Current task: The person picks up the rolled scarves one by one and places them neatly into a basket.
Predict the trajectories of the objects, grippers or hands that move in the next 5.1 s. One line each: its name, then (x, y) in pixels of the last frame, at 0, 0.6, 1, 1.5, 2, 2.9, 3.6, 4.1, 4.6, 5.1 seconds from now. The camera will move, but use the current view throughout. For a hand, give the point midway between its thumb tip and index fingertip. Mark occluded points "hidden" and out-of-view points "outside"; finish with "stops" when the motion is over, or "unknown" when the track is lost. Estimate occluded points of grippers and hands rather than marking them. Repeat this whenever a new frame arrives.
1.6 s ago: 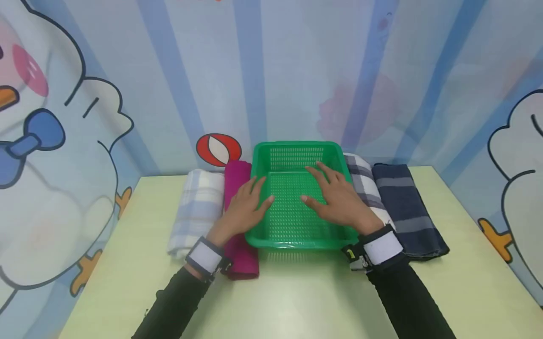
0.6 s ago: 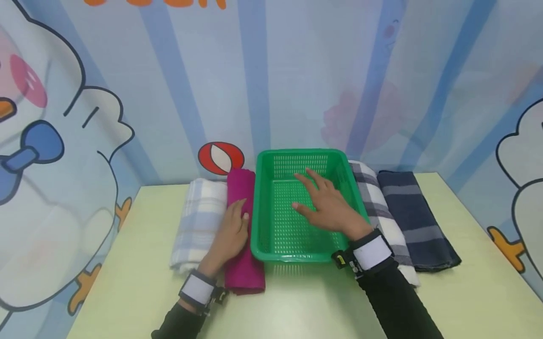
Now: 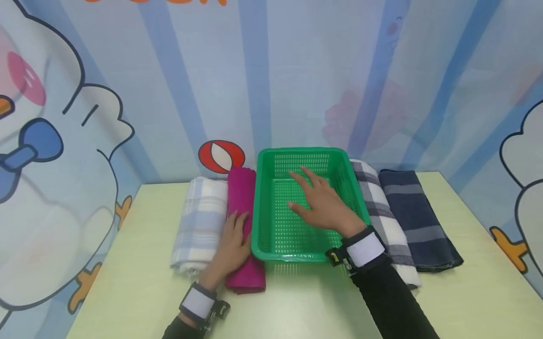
magenta rolled scarf: (243, 225) (243, 225) (243, 225) (243, 225) (243, 225) (243, 224) (240, 222) (239, 221) (238, 219) (238, 216)
left hand: (251, 218) (247, 224) (246, 228) (245, 231) (246, 232) (247, 226) (243, 218) (236, 213) (233, 210) (233, 205)
right hand: (288, 187) (281, 183) (278, 181) (278, 180) (277, 178) (270, 178) (265, 178) (261, 177) (260, 180) (255, 180)

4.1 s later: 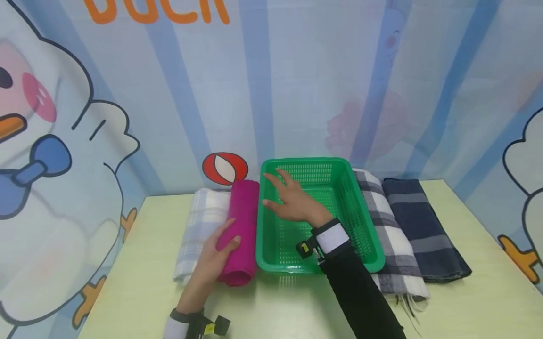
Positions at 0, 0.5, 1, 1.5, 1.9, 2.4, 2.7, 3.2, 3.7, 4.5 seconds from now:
magenta rolled scarf: (243, 231) (242, 229) (242, 226) (244, 225) (245, 224) (247, 223) (248, 225) (253, 226) (255, 227) (258, 226)
left hand: (240, 223) (237, 220) (237, 215) (240, 211) (242, 208) (244, 204) (244, 202) (250, 202) (255, 204) (263, 209)
right hand: (264, 186) (263, 189) (259, 190) (254, 187) (253, 188) (251, 185) (249, 182) (249, 179) (254, 174) (258, 172)

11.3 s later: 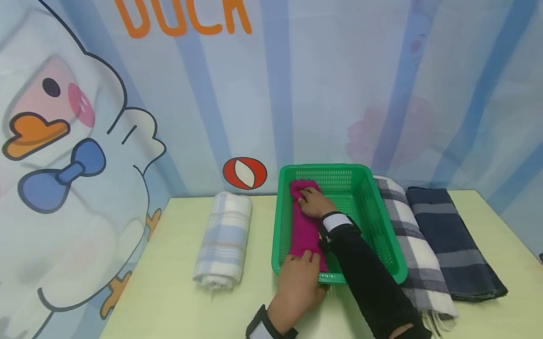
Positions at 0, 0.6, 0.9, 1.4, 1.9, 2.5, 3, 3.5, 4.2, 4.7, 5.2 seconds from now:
left hand: (316, 267) (334, 265) (341, 267) (359, 275) (372, 285) (386, 290) (405, 296) (408, 293) (412, 298) stops
right hand: (297, 192) (301, 182) (307, 178) (328, 169) (354, 165) (374, 169) (383, 175) (388, 182) (384, 192) stops

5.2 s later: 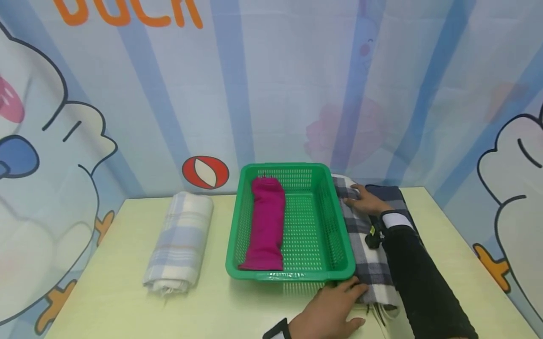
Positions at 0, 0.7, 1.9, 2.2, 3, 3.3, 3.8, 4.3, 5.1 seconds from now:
grey and white checked scarf: (362, 236) (363, 237) (367, 239) (369, 240) (381, 242) (383, 241) (388, 234) (383, 226) (365, 220)
left hand: (359, 292) (357, 286) (353, 293) (357, 297) (367, 304) (369, 304) (377, 303) (375, 299) (354, 289)
right hand: (341, 191) (341, 192) (354, 192) (356, 192) (369, 187) (373, 185) (375, 172) (372, 164) (356, 162)

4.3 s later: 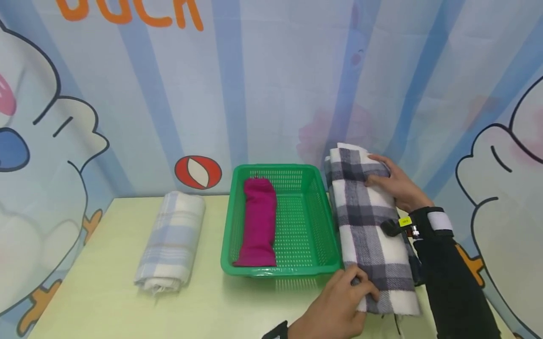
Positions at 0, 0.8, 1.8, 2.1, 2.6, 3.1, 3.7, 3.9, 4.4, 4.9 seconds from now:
grey and white checked scarf: (369, 224) (352, 219) (328, 213) (320, 212) (308, 211) (306, 211) (304, 213) (303, 212) (303, 214) (296, 216)
left hand: (360, 293) (341, 284) (315, 261) (309, 260) (297, 253) (302, 256) (296, 252) (296, 251) (298, 252) (313, 262)
right hand: (359, 166) (344, 164) (321, 162) (314, 164) (306, 165) (302, 168) (298, 172) (296, 172) (287, 177) (285, 180)

